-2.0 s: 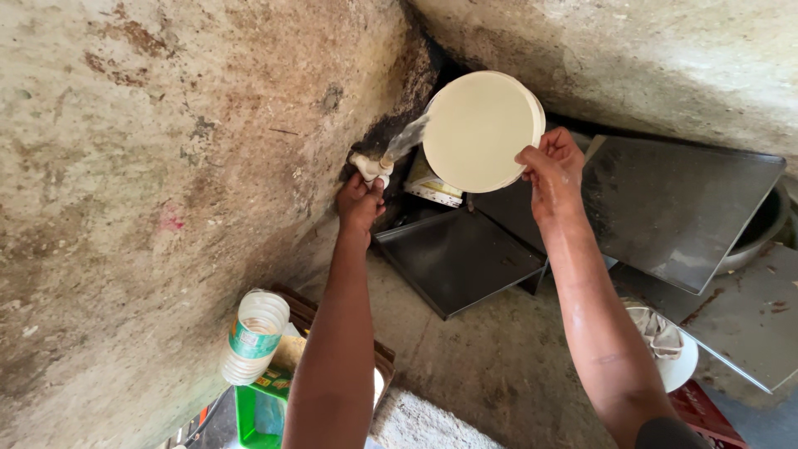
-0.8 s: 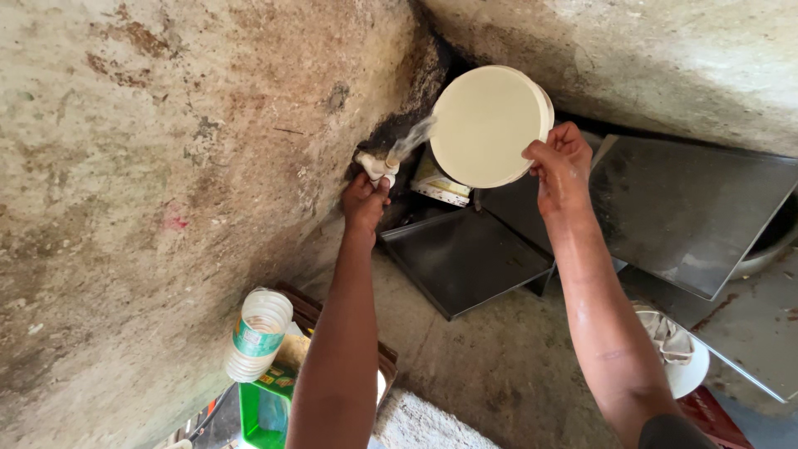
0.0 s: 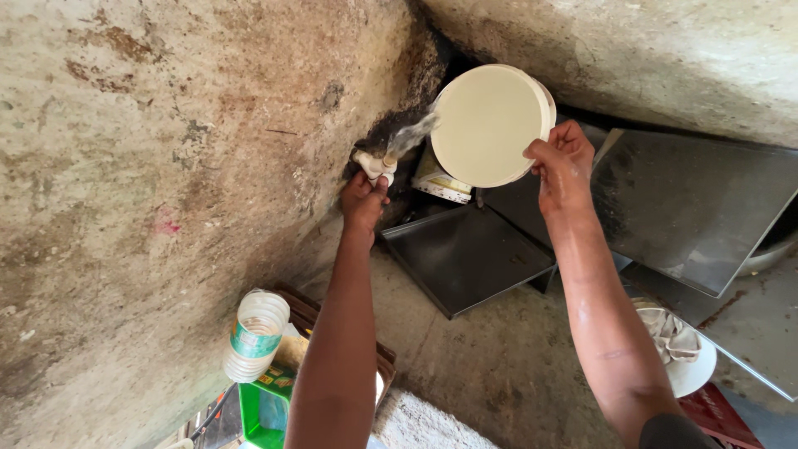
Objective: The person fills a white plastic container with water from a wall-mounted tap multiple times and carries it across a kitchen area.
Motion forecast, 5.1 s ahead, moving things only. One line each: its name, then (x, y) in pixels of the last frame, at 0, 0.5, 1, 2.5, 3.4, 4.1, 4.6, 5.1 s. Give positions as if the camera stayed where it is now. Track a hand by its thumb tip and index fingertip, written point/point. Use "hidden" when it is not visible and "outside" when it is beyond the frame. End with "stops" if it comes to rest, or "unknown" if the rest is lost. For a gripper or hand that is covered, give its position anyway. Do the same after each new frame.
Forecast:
white plastic container: (491, 126) (494, 123) (484, 127) (468, 143) (490, 158) (506, 381) outside outside
white plastic tap knob: (380, 180) (382, 179) (383, 178) (382, 179) (378, 171) (316, 345) hidden hidden
left hand: (388, 176)/(384, 171) (388, 177)/(384, 171) (388, 177)/(384, 171) (389, 174)/(386, 169) (387, 166)/(377, 172) (356, 369)/(414, 346) outside outside
right hand: (529, 147)/(550, 143) (533, 144)/(553, 141) (525, 147)/(543, 144) (512, 160)/(528, 157) (541, 182)/(557, 178) (626, 406)/(655, 410) outside outside

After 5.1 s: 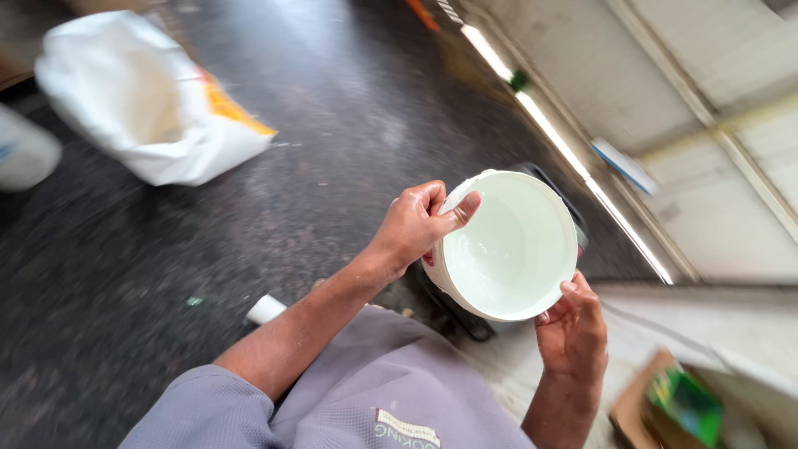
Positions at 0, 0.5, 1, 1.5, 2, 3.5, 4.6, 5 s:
white plastic container: (505, 246) (166, 140) outside outside outside hidden hidden hidden
left hand: (475, 199)/(432, 220) (77, 149)/(90, 196) outside outside outside unknown
right hand: (568, 286)/(555, 270) (244, 94)/(248, 118) outside outside outside unknown

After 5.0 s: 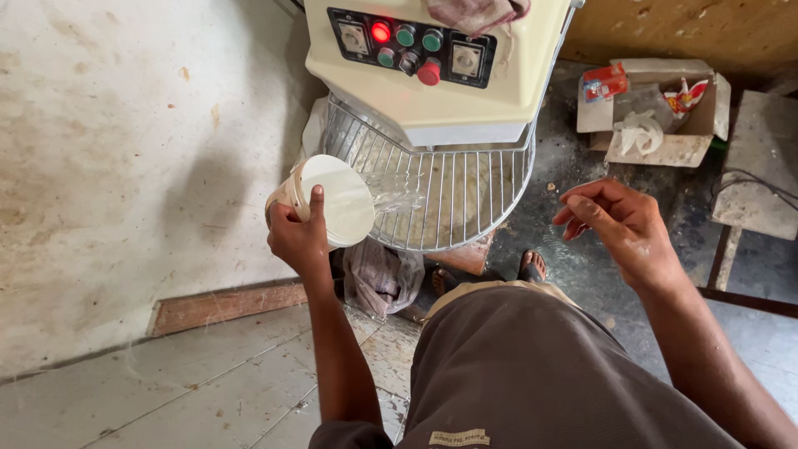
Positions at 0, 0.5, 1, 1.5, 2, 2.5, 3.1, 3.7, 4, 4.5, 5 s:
white plastic container: (327, 202) (345, 194) (383, 218) (370, 220) (376, 203) (312, 135) (385, 213) (505, 226) (548, 244) (553, 219) (722, 236)
left hand: (320, 187)/(299, 222) (331, 184)/(312, 217) (361, 213)/(349, 236) (351, 215)/(341, 239) (384, 204)/(366, 211) (352, 178)/(331, 167) (358, 219)/(353, 234) (469, 229)/(457, 236) (510, 240)/(491, 246) (520, 218)/(501, 226) (690, 217)/(666, 215)
right hand: (580, 203)/(566, 201) (608, 202)/(592, 206) (622, 203)/(604, 212) (620, 205)/(602, 215) (611, 201)/(594, 213) (620, 204)/(601, 215) (611, 211)/(595, 218) (605, 214)/(589, 223) (625, 210)/(609, 217) (700, 214)/(679, 217) outside

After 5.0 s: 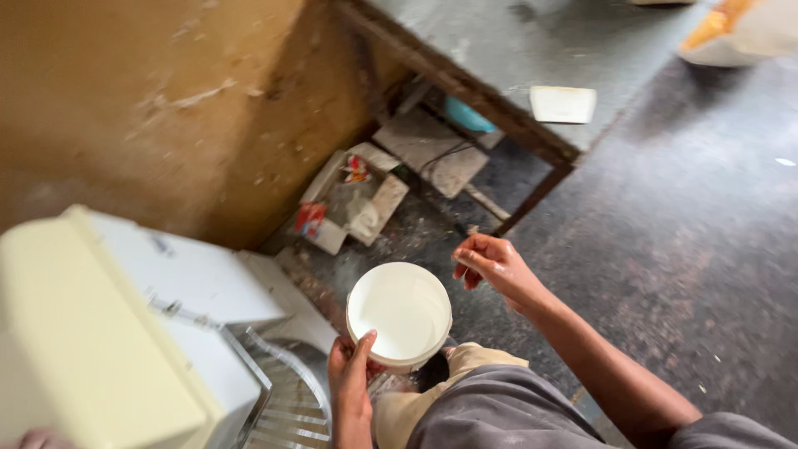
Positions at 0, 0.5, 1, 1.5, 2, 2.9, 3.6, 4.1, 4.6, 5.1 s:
white plastic container: (399, 314) (461, 243) (477, 154) (646, 159) outside outside outside outside outside outside
left hand: (369, 334)/(362, 346) (427, 240)/(412, 246) (436, 147)/(427, 150) (620, 137)/(598, 131) outside outside outside outside outside outside
right hand: (459, 253)/(457, 263) (535, 236)/(527, 241) (535, 184)/(525, 191) (682, 202)/(665, 212) outside outside outside outside outside outside

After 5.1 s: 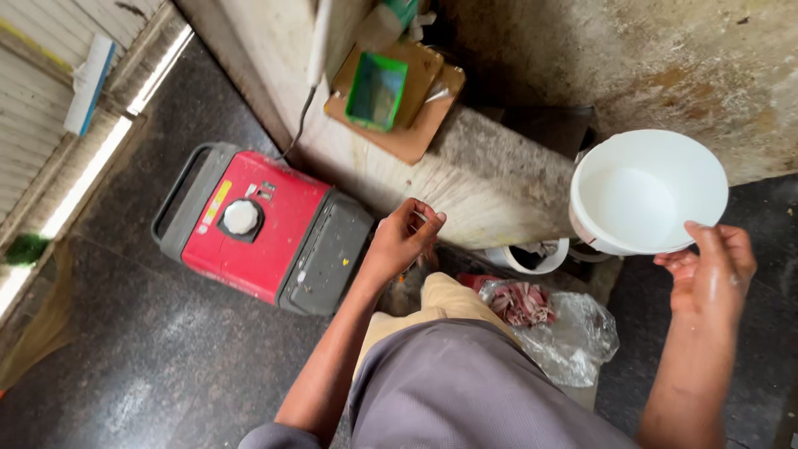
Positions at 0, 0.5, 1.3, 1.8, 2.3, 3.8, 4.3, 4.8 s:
white plastic container: (647, 193) (610, 47) (527, 64) (516, 62) (520, 66) outside outside outside
white plastic tap knob: hidden outside (409, 38) (409, 36) (401, 42) (402, 50) stops
left hand: (440, 218)/(429, 224) (511, 41)/(500, 50) (418, 39)/(407, 50) (421, 40)/(405, 45) (414, 43)/(398, 48) (407, 49)/(396, 53) (404, 52)/(397, 55) (402, 57)/(392, 56)
right hand: (693, 226)/(705, 229) (645, 65)/(654, 64) (547, 73)/(556, 77) (534, 72)/(543, 75) (533, 76)/(542, 78) outside outside (511, 4)/outside

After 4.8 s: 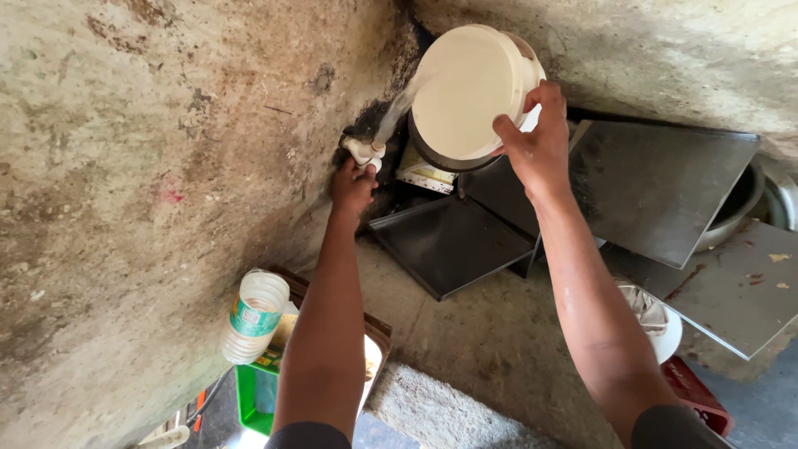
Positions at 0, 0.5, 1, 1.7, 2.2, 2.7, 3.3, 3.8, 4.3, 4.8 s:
white plastic container: (475, 94) (465, 92) (462, 105) (463, 102) (466, 104) (465, 104) (464, 107) (468, 103) stops
right hand: (498, 120)/(521, 104) (494, 130)/(520, 104) (489, 136)/(514, 112) (497, 134)/(521, 110) (500, 136)/(522, 110) (499, 134)/(522, 111) (498, 136)/(519, 118) (500, 135)/(519, 124) stops

